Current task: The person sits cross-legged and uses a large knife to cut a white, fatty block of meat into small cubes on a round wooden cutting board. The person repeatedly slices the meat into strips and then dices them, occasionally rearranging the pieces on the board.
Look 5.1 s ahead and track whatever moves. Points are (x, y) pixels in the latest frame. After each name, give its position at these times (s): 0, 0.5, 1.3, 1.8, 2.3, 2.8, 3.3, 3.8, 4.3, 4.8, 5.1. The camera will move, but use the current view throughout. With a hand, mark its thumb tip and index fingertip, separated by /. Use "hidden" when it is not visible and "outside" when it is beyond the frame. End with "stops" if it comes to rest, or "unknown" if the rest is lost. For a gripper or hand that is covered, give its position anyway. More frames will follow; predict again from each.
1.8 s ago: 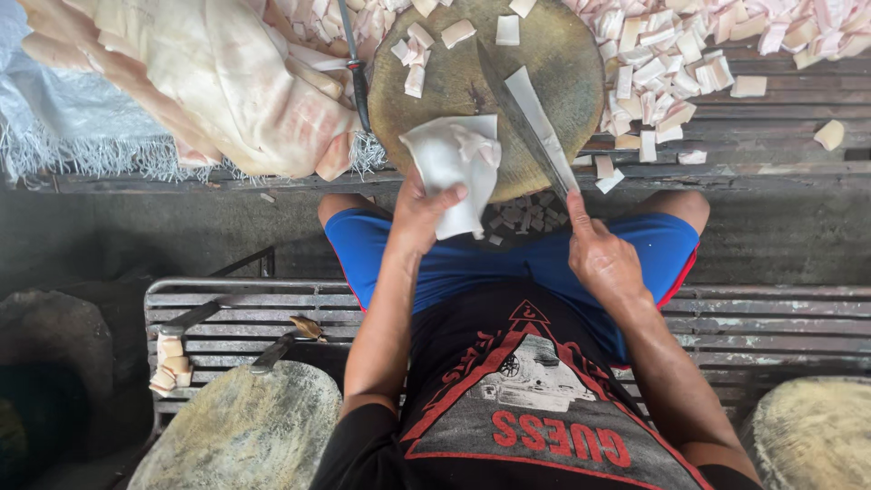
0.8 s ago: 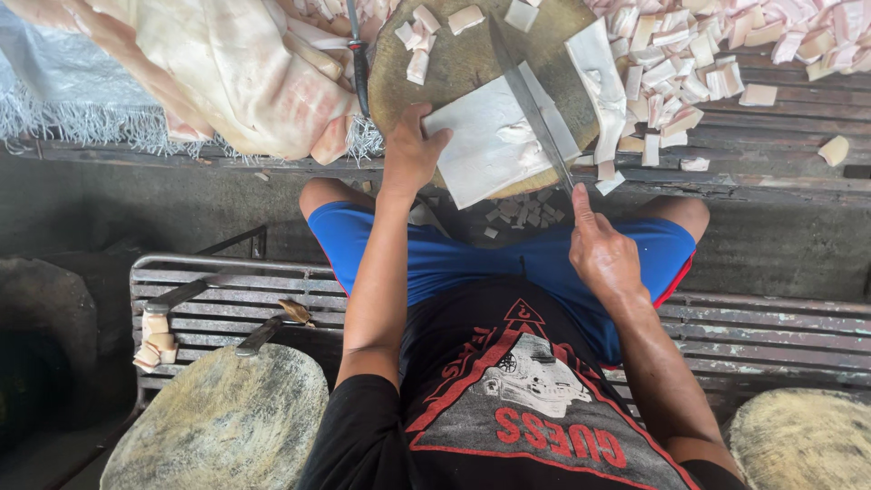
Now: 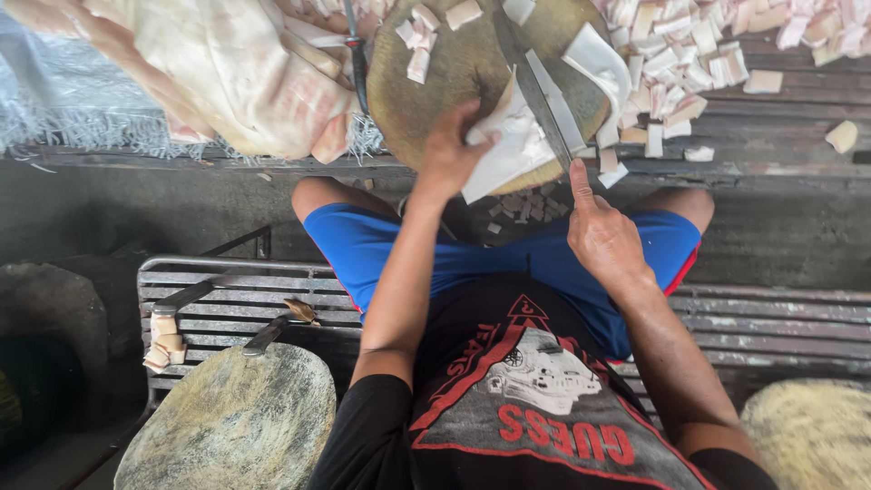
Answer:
large long-bladed knife: (540, 102) (549, 119) (527, 124) (526, 124) (548, 102) (506, 137) (545, 100) (574, 91) (554, 117) (675, 96) (674, 95)
white slab of pork fat: (510, 139) (434, 107) (507, 140) (502, 144) (497, 129) (424, 107) (509, 124) (506, 128) (514, 133) hidden hidden
left hand: (474, 134)/(472, 110) (429, 87)/(429, 73) (473, 125)/(467, 109) (471, 127)/(465, 111) (472, 111)/(454, 84) (430, 111)/(419, 77) (474, 119)/(465, 92) (471, 116)/(453, 89) (498, 116)/(490, 81) (513, 169)/(607, 87) (523, 157)/(554, 111)
right hand: (577, 213)/(582, 159) (590, 219)/(593, 174) (571, 231)/(572, 185) (577, 235)/(579, 191) (581, 211)/(590, 169) (568, 235)/(564, 191) (580, 221)/(588, 178) (601, 226)/(623, 192) (593, 226)/(604, 179) (651, 214)/(686, 173) (645, 211)/(681, 170)

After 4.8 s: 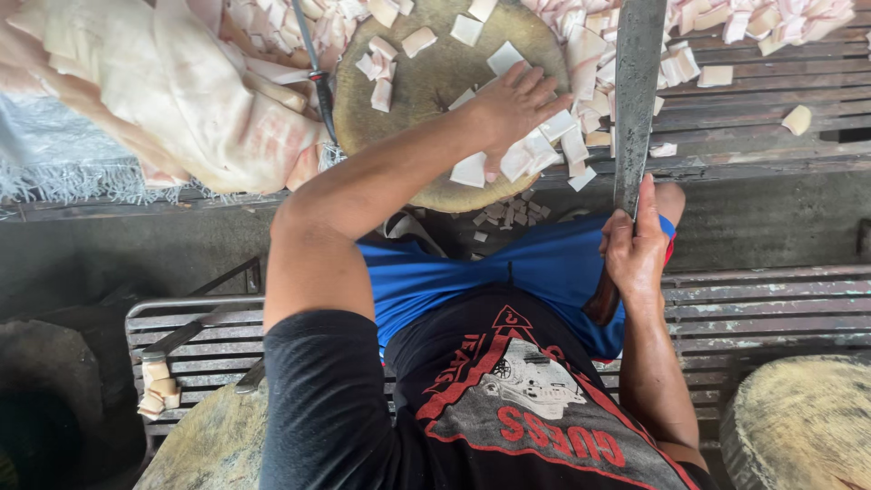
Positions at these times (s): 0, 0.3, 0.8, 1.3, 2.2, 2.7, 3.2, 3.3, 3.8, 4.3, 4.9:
large long-bladed knife: (636, 102) (634, 100) (653, 96) (691, 105) (621, 104) (586, 101) (560, 129) (561, 124) (575, 119) (583, 113) (586, 112)
long white strip of pork fat: (585, 61) (585, 61) (585, 61) (591, 71) (525, 142) (515, 142) (505, 147) (498, 152) (504, 140) stops
pork fat strip with red stamp: (531, 147) (531, 147) (438, 66) (433, 60) stops
left hand: (485, 184)/(569, 97) (494, 171)/(520, 124) (489, 84)/(487, 7) (600, 60)/(603, 24) (487, 149)/(480, 129) (469, 159)/(463, 140) (470, 160)/(465, 143) (470, 160)/(466, 143) (478, 151)/(473, 133) (488, 150)/(485, 136) (495, 149)/(486, 127)
right hand: (625, 218)/(654, 176) (618, 217)/(649, 173) (624, 199)/(663, 154) (649, 202)/(691, 162) (620, 217)/(646, 173) (619, 225)/(634, 186) (600, 238)/(608, 191) (601, 233)/(607, 186) (606, 233)/(616, 189) (613, 232)/(624, 192) (605, 238)/(623, 203)

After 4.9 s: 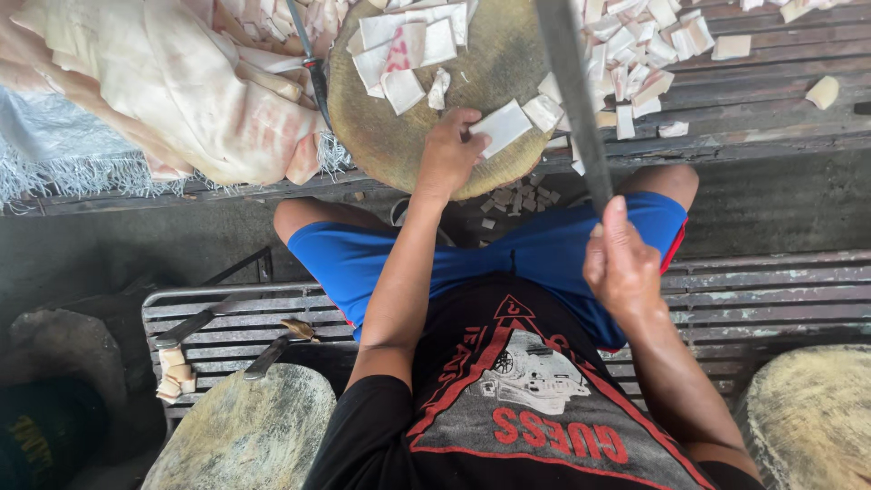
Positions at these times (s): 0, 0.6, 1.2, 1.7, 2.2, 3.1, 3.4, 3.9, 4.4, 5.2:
large long-bladed knife: (576, 98) (512, 123) (540, 119) (590, 85) (618, 81) (607, 95) (593, 98) (629, 95) (559, 115) (565, 108)
white strip of pork fat with loose flap: hidden hidden hidden (370, 55) (369, 46) (511, 105) (509, 115) (528, 127) (524, 135) (510, 143)
left hand: (487, 139)/(478, 117) (501, 138)/(481, 120) (448, 129)/(429, 109) (402, 67)/(389, 13) (383, 43)/(377, 24) (493, 145)/(523, 116) (488, 167)/(501, 118) (510, 156)/(517, 121) (511, 164)/(510, 118) (496, 165)/(490, 135)
right hand: (600, 229)/(616, 192) (573, 244)/(571, 195) (586, 248)/(591, 201) (618, 210)/(628, 162) (629, 200)/(648, 156) (615, 213)/(635, 167) (613, 215)/(629, 171) (626, 226)/(648, 192) (599, 234)/(611, 193) (593, 245)/(608, 203)

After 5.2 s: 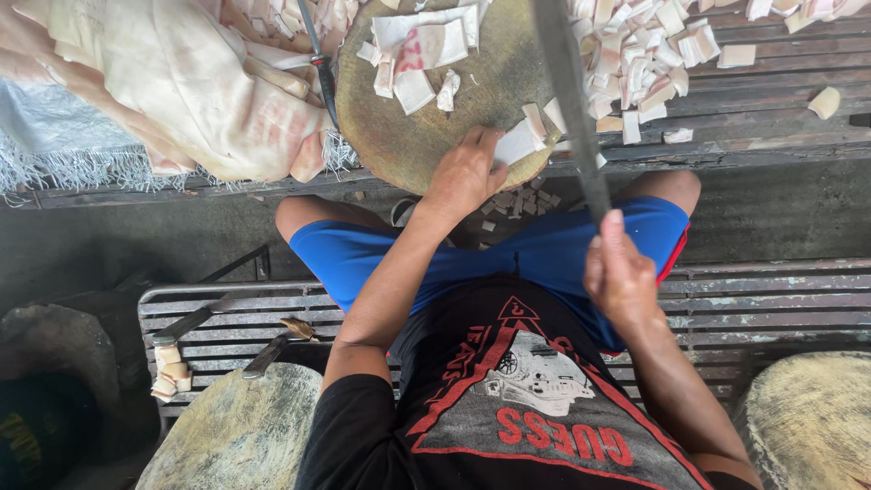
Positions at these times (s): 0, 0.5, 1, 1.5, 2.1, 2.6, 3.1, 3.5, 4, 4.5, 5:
large long-bladed knife: (572, 109) (522, 135) (516, 163) (597, 90) (586, 107) (637, 99) (595, 94) (599, 101) (546, 134) (515, 134) (522, 145)
pork fat strip with red stamp: (418, 49) (418, 49) (425, 48) (428, 47) (521, 139) (529, 134) (530, 135) (513, 143) (510, 143) (505, 142) (499, 146)
left hand: (500, 165)/(495, 135) (506, 167)/(493, 132) (408, 72)/(402, 26) (437, 74)/(428, 61) (521, 158)/(525, 125) (533, 156)/(514, 122) (537, 159)/(516, 116) (489, 184)/(481, 133) (493, 171)/(487, 133) (498, 168)/(489, 133) (459, 148)/(445, 113)
right hand: (598, 246)/(614, 204) (583, 253)/(588, 213) (591, 258)/(585, 218) (623, 202)/(633, 156) (610, 225)/(626, 181) (630, 236)/(656, 198) (617, 242)/(634, 202) (620, 239)/(636, 203) (595, 246)/(601, 204) (581, 256)/(577, 209) (580, 255)/(576, 210)

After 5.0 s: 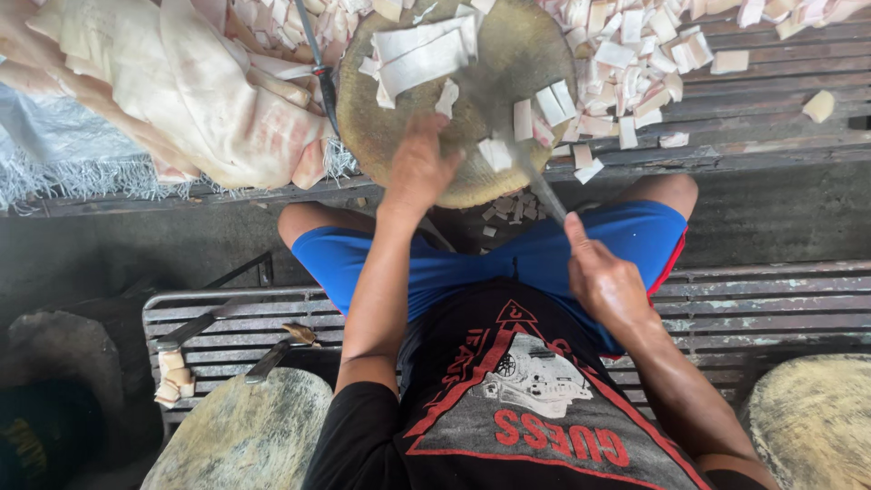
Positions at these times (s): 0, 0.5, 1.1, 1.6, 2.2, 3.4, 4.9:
large long-bladed knife: (517, 152) (573, 105) (574, 107) (609, 87) (628, 101) (561, 119) (610, 80)
white strip of pork fat: (423, 63) (423, 63) (441, 56) (507, 70) (528, 139) (505, 146) hidden
white strip of pork fat: (422, 35) (422, 35) (422, 35) (422, 35) (422, 35) (422, 35) (436, 48)
left hand: (456, 155)/(442, 121) (405, 79)/(400, 32) (404, 83)/(391, 68) (491, 63)/(487, 57) (484, 153)/(480, 142) (479, 151)/(478, 136) (411, 65)/(403, 7)
right hand: (577, 260)/(572, 215) (606, 229)/(612, 184) (606, 226)/(616, 183) (631, 204)/(644, 163) (633, 231)/(657, 199) (603, 245)/(610, 204) (637, 211)/(646, 165)

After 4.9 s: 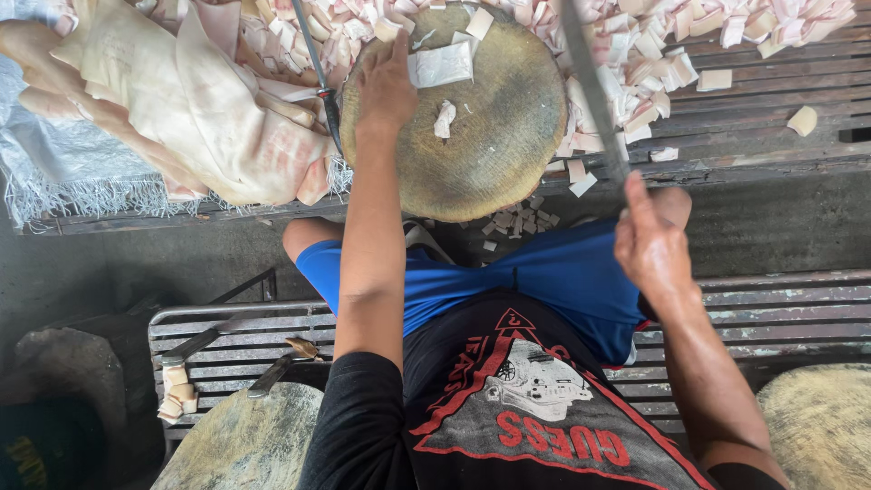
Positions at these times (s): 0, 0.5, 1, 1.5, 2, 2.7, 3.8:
large long-bladed knife: (595, 95) (519, 128) (588, 105) (569, 124) (560, 129) (549, 131) (490, 165)
white strip of pork fat: (429, 67) (371, 37) (505, 143) (499, 149) (499, 150) (483, 158) (466, 171)
small ragged fat scrap: (445, 120) (468, 44) hidden hidden hidden hidden hidden
left hand: (406, 82)/(398, 28) (364, 34)/(370, 23) (486, 142)/(488, 128) (470, 164)/(471, 148) (477, 158)/(475, 140) (461, 160)/(465, 148) (451, 176)/(433, 162)
right hand: (625, 220)/(632, 176) (571, 213)/(566, 171) (611, 216)/(623, 173) (600, 237)/(609, 206) (595, 241)/(606, 207) (594, 252)/(598, 209) (565, 275)/(559, 237)

